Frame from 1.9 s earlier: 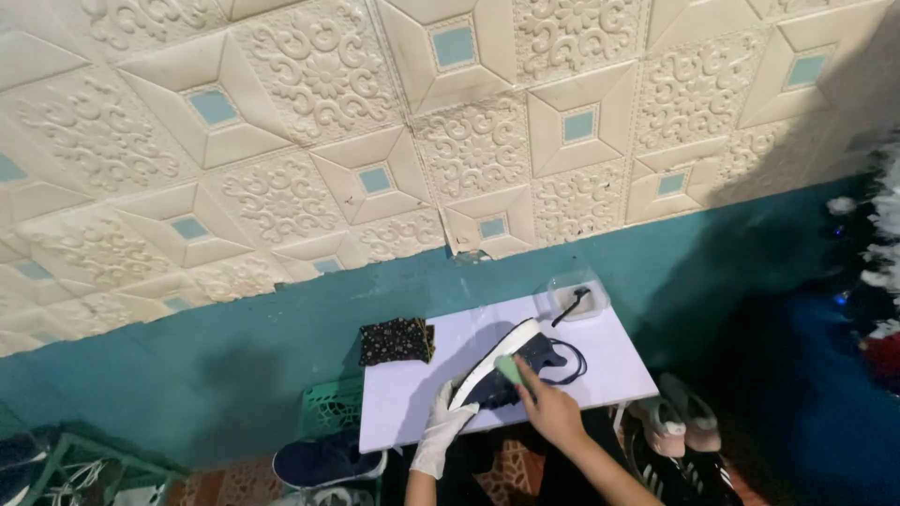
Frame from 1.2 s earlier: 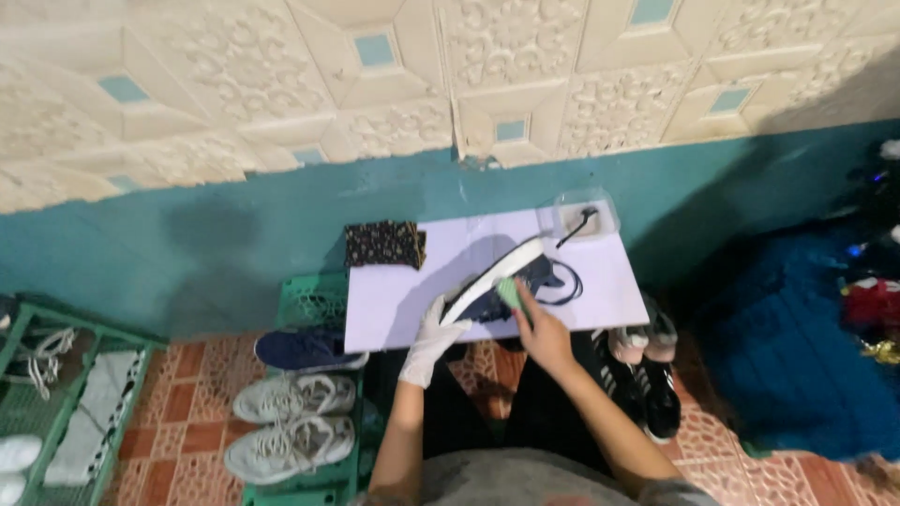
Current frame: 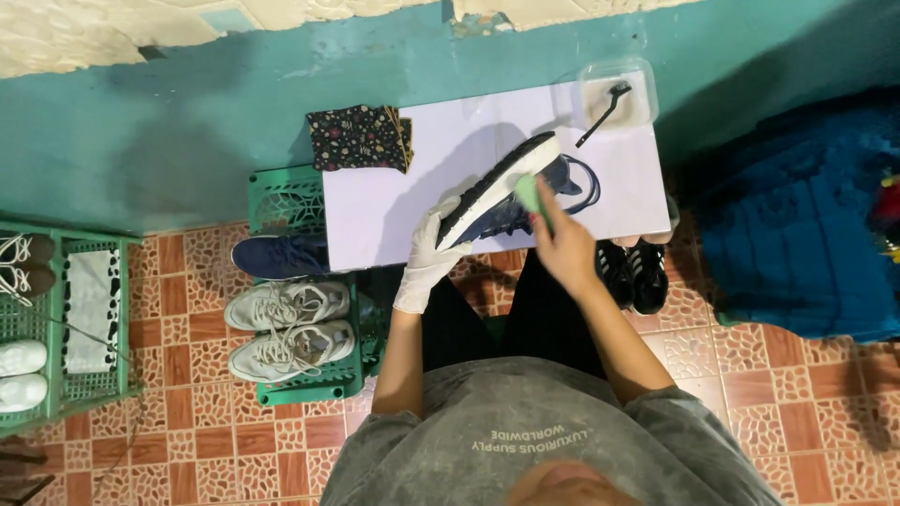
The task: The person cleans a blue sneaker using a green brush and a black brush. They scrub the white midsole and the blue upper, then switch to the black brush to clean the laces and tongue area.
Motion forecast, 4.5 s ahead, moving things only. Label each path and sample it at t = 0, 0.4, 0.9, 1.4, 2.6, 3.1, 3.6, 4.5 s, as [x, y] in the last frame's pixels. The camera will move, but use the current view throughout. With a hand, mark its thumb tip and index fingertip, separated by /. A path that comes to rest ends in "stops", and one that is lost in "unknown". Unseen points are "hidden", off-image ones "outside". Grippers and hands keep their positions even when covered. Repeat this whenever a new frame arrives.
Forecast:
green scrub brush: [530, 195] [539, 193] [561, 177] [539, 190] [564, 192] [571, 191] [532, 199] [513, 211]
left hand: [472, 247]/[458, 204] [471, 247]/[458, 205] [474, 246]/[458, 205] [473, 248]/[457, 205] [466, 244]/[457, 206] [463, 246]/[455, 205] [463, 238]/[455, 200] [455, 238]/[449, 201]
right hand: [536, 219]/[536, 179] [544, 215]/[546, 175] [562, 201]/[570, 165] [546, 215]/[547, 180] [564, 207]/[570, 172] [569, 209]/[576, 175] [533, 219]/[540, 182] [513, 231]/[518, 193]

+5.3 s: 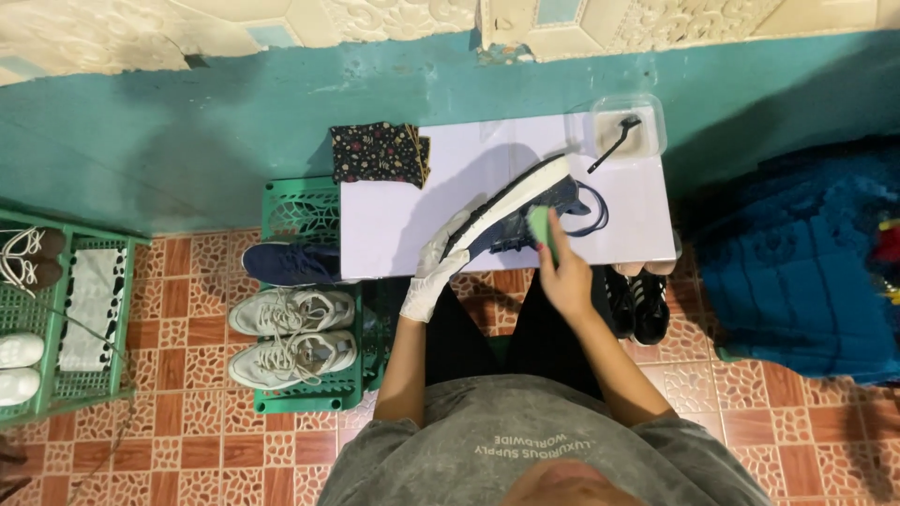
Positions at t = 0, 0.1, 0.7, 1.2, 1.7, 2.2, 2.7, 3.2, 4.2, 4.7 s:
green scrub brush: [540, 226] [523, 242] [534, 230] [533, 231] [521, 240] [519, 247] [526, 240] [543, 225] [537, 227] [528, 235]
right hand: [540, 248]/[548, 208] [527, 260]/[529, 223] [536, 252]/[542, 213] [534, 255]/[542, 214] [525, 263]/[532, 224] [524, 268]/[528, 229] [529, 261]/[535, 223] [542, 247]/[554, 207] [534, 250]/[546, 210] [529, 258]/[537, 218]

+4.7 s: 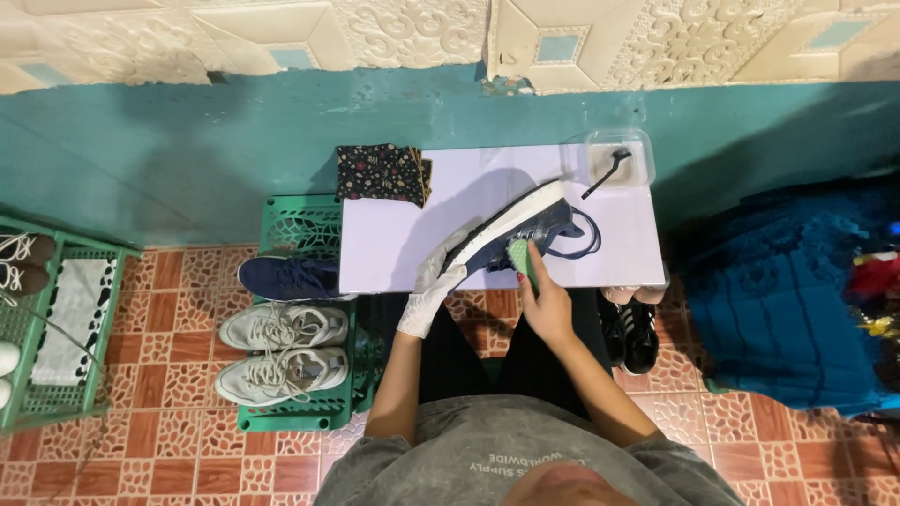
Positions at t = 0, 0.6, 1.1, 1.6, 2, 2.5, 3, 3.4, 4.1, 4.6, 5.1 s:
green scrub brush: [520, 257] [518, 261] [522, 253] [517, 259] [517, 260] [531, 247] [534, 241] [525, 248] [521, 252] [530, 246] [531, 243]
right hand: [521, 279]/[530, 242] [522, 283]/[527, 244] [523, 274]/[530, 237] [518, 279]/[526, 242] [516, 280]/[524, 243] [533, 266]/[542, 230] [534, 262]/[546, 224] [527, 267]/[533, 230] [524, 273]/[531, 237] [531, 267]/[540, 229] [533, 265]/[542, 227]

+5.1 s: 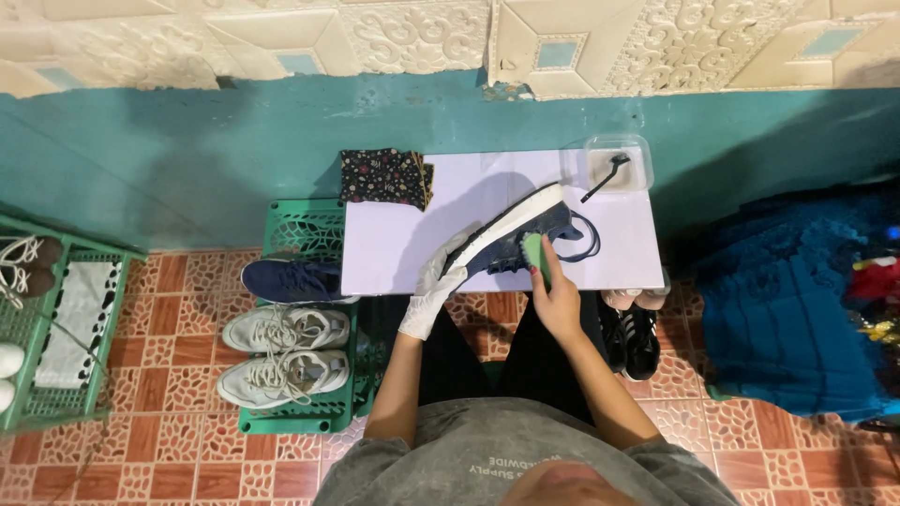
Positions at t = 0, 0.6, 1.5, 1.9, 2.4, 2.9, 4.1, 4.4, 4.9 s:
green scrub brush: [533, 250] [534, 251] [523, 260] [518, 262] [520, 259] [504, 265] [502, 267] [495, 269] [505, 265]
right hand: [535, 272]/[544, 235] [537, 272]/[547, 237] [523, 280]/[533, 244] [519, 282]/[525, 245] [520, 281]/[527, 243] [505, 285]/[509, 247] [505, 288]/[508, 250] [500, 289]/[501, 253] [505, 284]/[510, 261]

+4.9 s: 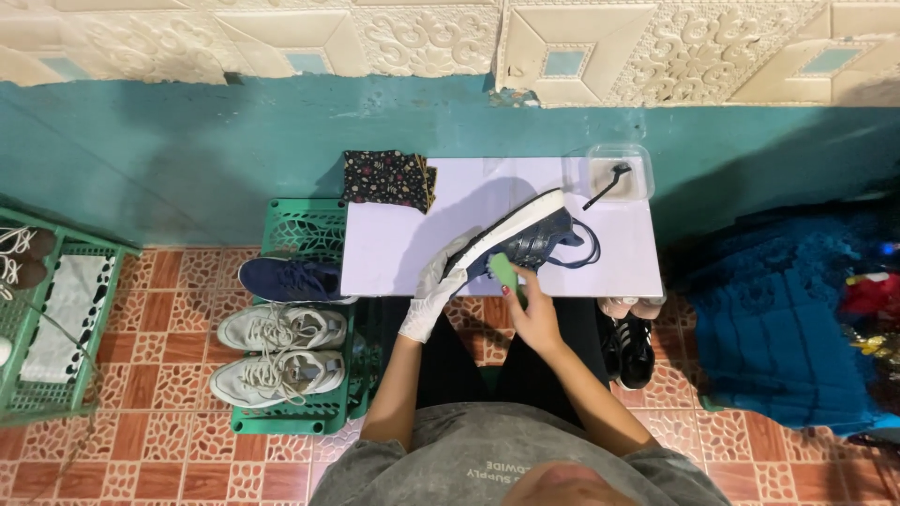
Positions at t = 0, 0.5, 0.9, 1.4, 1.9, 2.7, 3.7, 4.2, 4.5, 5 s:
green scrub brush: [503, 271] [517, 261] [514, 265] [519, 261] [517, 262] [517, 259] [515, 260] [495, 270] [505, 264] [490, 272]
right hand: [503, 290]/[508, 268] [519, 280]/[520, 271] [515, 284]/[516, 273] [522, 279]/[519, 271] [522, 282]/[515, 276] [523, 278]/[515, 272] [520, 280]/[514, 272] [495, 289]/[493, 277] [508, 281]/[503, 272] [492, 290]/[488, 280]

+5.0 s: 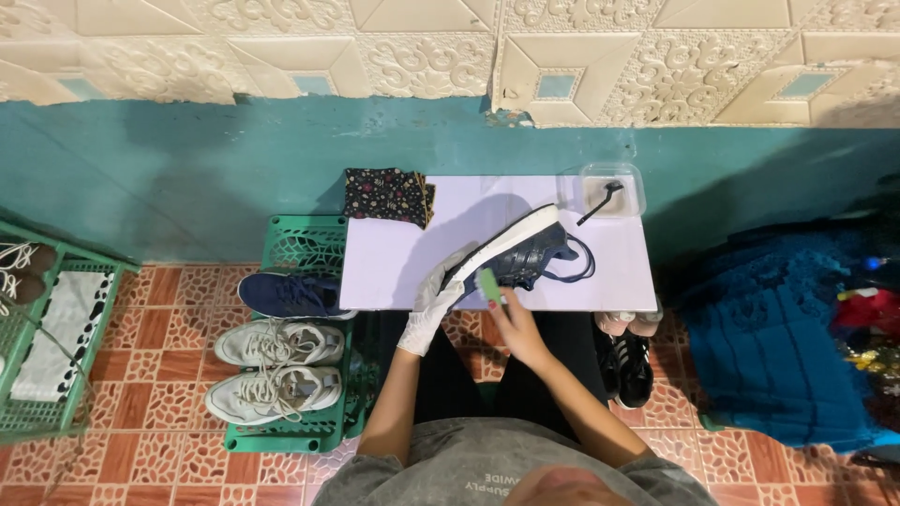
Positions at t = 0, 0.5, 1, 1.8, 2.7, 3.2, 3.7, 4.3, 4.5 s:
green scrub brush: [488, 287] [485, 292] [481, 299] [482, 292] [490, 278] [471, 296] [479, 286] [470, 298] [480, 291]
right hand: [490, 304]/[486, 295] [486, 309]/[483, 301] [481, 315]/[478, 315] [480, 309]/[482, 312] [490, 299]/[484, 296] [477, 316]/[474, 313] [482, 305]/[476, 303] [479, 316]/[470, 311] [489, 309]/[477, 314]

